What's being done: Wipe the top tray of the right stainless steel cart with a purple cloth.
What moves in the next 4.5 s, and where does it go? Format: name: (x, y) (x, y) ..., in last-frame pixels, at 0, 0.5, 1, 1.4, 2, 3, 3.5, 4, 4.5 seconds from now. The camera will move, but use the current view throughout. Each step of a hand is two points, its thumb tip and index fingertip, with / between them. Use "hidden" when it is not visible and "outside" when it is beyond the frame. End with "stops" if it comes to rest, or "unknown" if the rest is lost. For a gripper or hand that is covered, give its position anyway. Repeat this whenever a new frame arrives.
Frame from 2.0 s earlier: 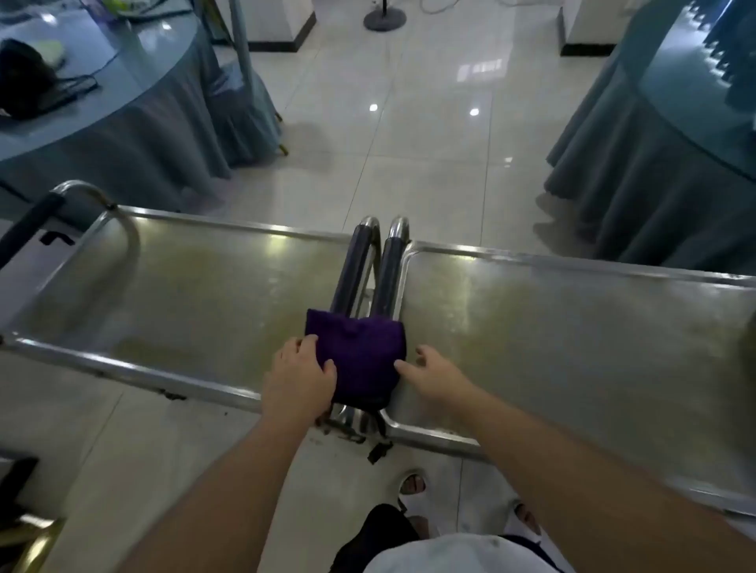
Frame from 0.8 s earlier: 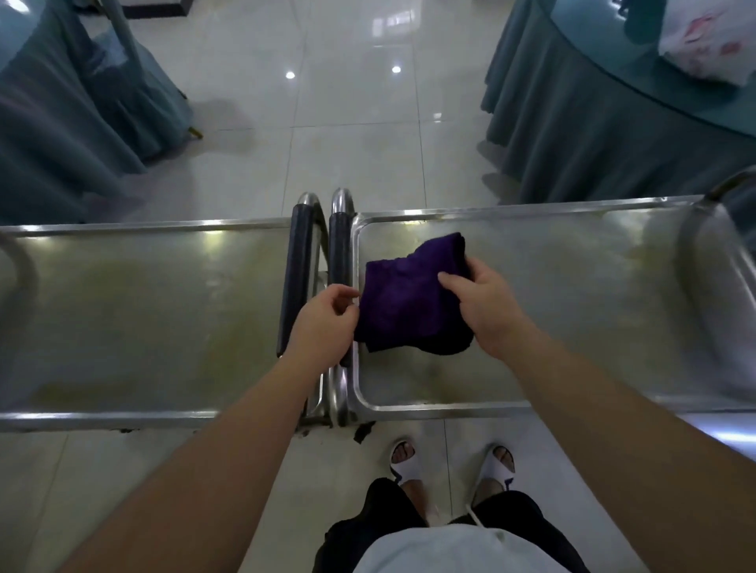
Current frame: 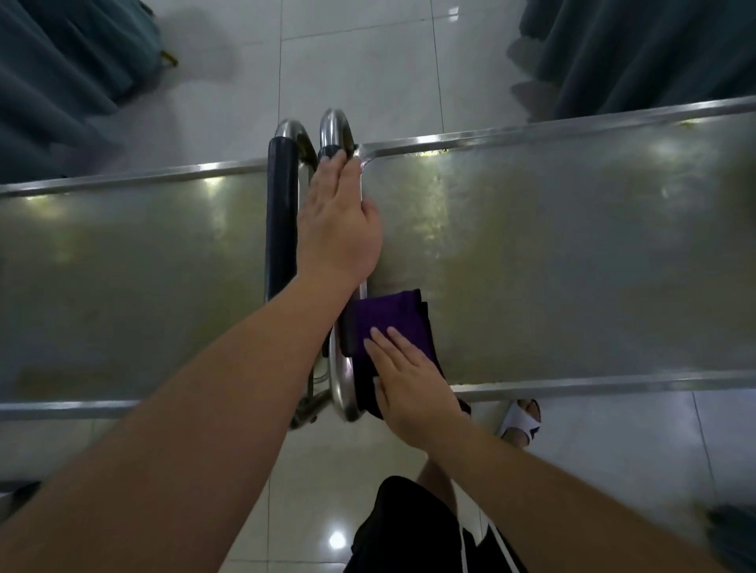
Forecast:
purple cloth: (393, 337) (401, 270) (381, 172) (407, 321) (427, 216) (494, 335) (483, 162) (541, 328) (552, 211)
left hand: (362, 195)/(350, 156) (370, 209)/(339, 171) (368, 212)/(337, 173) (372, 207)/(342, 166) (372, 213)/(341, 171) (375, 212)/(344, 171) (376, 214)/(343, 174) stops
right hand: (375, 376)/(369, 338) (343, 303)/(357, 255) (351, 186)/(360, 160) (377, 339)/(386, 296) (399, 234)/(408, 197) (467, 355)/(469, 310) (453, 172)/(463, 134) (514, 343)/(523, 301) (525, 230)/(530, 191)

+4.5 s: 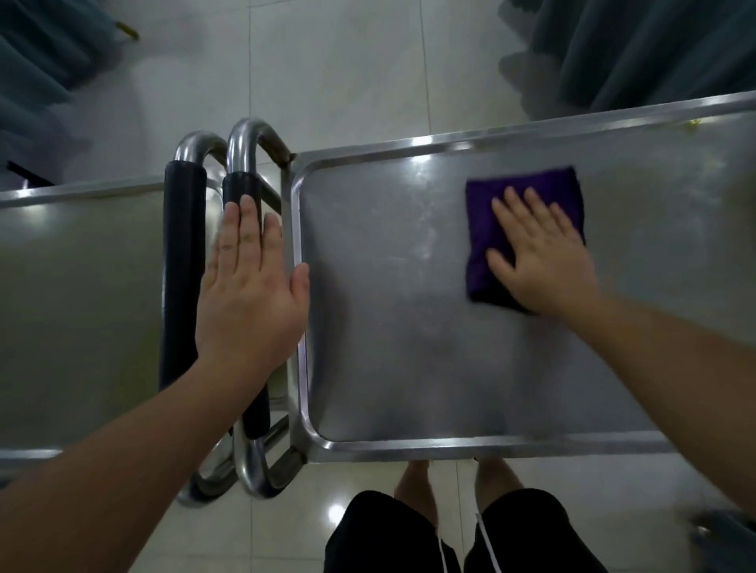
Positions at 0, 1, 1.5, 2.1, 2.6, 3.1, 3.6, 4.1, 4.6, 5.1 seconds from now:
purple cloth: (523, 234) (573, 315) (569, 174) (515, 399) (336, 397) (604, 302) (336, 314) (610, 222) (333, 254) (530, 166)
right hand: (490, 256)/(499, 207) (543, 340)/(543, 287) (532, 189)/(546, 142) (475, 419)/(494, 366) (309, 429)/(305, 382) (556, 299)/(605, 277) (290, 349)/(287, 306) (565, 213)/(612, 190) (309, 299)/(292, 260) (483, 153)/(536, 142)

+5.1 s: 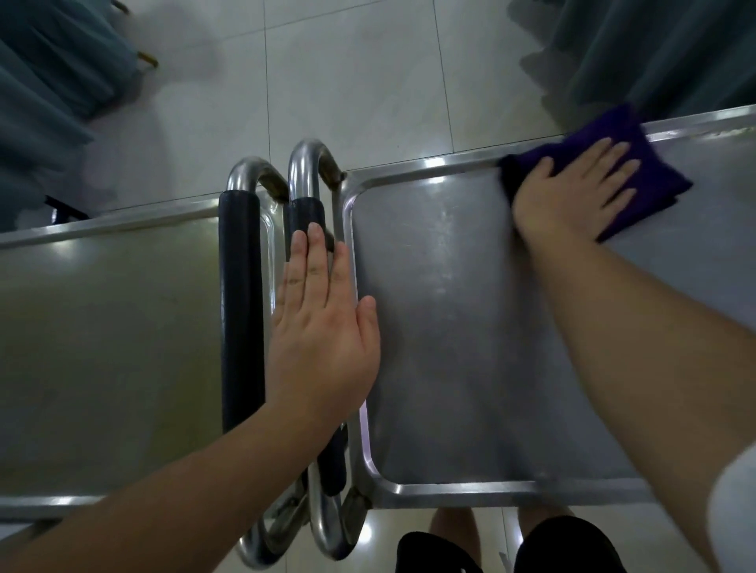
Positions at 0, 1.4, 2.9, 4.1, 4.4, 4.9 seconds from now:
purple cloth: (600, 175) (601, 378) outside (736, 306) outside (676, 229)
left hand: (360, 292)/(329, 239) (357, 293)/(333, 232) (654, 347)/(625, 305) (616, 324)/(582, 280) stops
right hand: (547, 164)/(604, 149) (561, 395)/(576, 340) outside (708, 345)/(673, 294) outside (648, 268)/(619, 221)

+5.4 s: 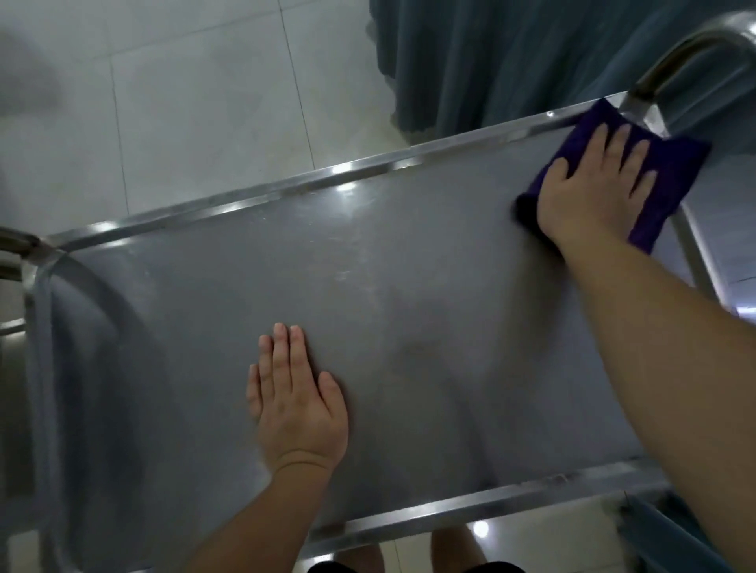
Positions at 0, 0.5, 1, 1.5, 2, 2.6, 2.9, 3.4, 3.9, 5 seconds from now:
purple cloth: (617, 177) (300, 219) (555, 144) (665, 215) (678, 446) (562, 159) (561, 179) (588, 425) (450, 171) (365, 198)
right hand: (563, 162)/(607, 132) (270, 256)/(248, 218) (507, 140)/(511, 97) (617, 216)/(654, 170) (623, 463)/(663, 412) (515, 173)/(531, 118) (513, 194)/(532, 142) (538, 451)/(543, 387) (407, 185)/(426, 132) (324, 208)/(341, 156)

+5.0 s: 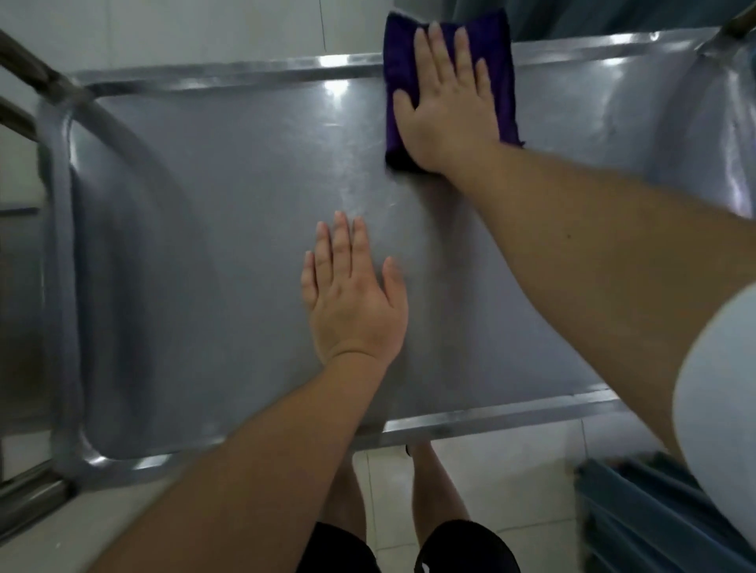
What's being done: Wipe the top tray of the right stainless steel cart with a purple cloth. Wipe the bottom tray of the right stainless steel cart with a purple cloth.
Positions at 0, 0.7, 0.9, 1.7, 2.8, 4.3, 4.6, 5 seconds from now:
purple cloth: (449, 90) (463, 367) (427, 273) (382, 394) (324, 393) (288, 514) (270, 452) (256, 390)
left hand: (384, 259)/(349, 216) (233, 219)/(217, 182) (243, 238)/(218, 189) (242, 236)/(217, 188) (234, 240)/(221, 194) outside/(192, 531) (194, 513)/(192, 481) (196, 434)/(192, 423)
right hand: (405, 91)/(429, 38) (417, 387)/(430, 326) (379, 292)/(394, 235) (340, 428)/(351, 364) (260, 442)/(288, 356) (317, 541)/(292, 522) (285, 474)/(277, 456) (266, 404)/(252, 387)

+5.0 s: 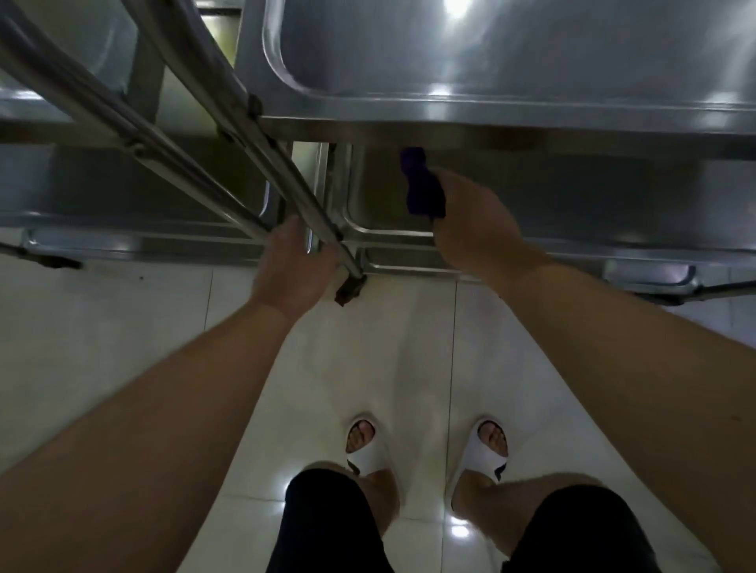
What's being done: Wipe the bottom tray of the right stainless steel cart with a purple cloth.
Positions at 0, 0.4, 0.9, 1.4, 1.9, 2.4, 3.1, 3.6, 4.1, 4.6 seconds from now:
purple cloth: (423, 187) (370, 162) (440, 204) (383, 149) (472, 140) (379, 207) (359, 124) (387, 223) (392, 219) (487, 231)
left hand: (333, 237)/(326, 231) (324, 189)/(327, 206) (325, 193)/(321, 208) (324, 193)/(315, 215) (323, 191)/(322, 210) (326, 191)/(322, 215) (328, 192)/(315, 215) (326, 191)/(322, 214) (326, 192)/(325, 205) (352, 235)/(322, 233)
right hand: (433, 206)/(417, 185) (356, 190)/(350, 162) (411, 218)/(410, 184) (349, 157)/(360, 124) (435, 140)/(453, 110) (351, 221)/(344, 192) (323, 148)/(321, 123) (357, 248)/(349, 207) (364, 252)/(357, 208) (452, 258)/(452, 212)

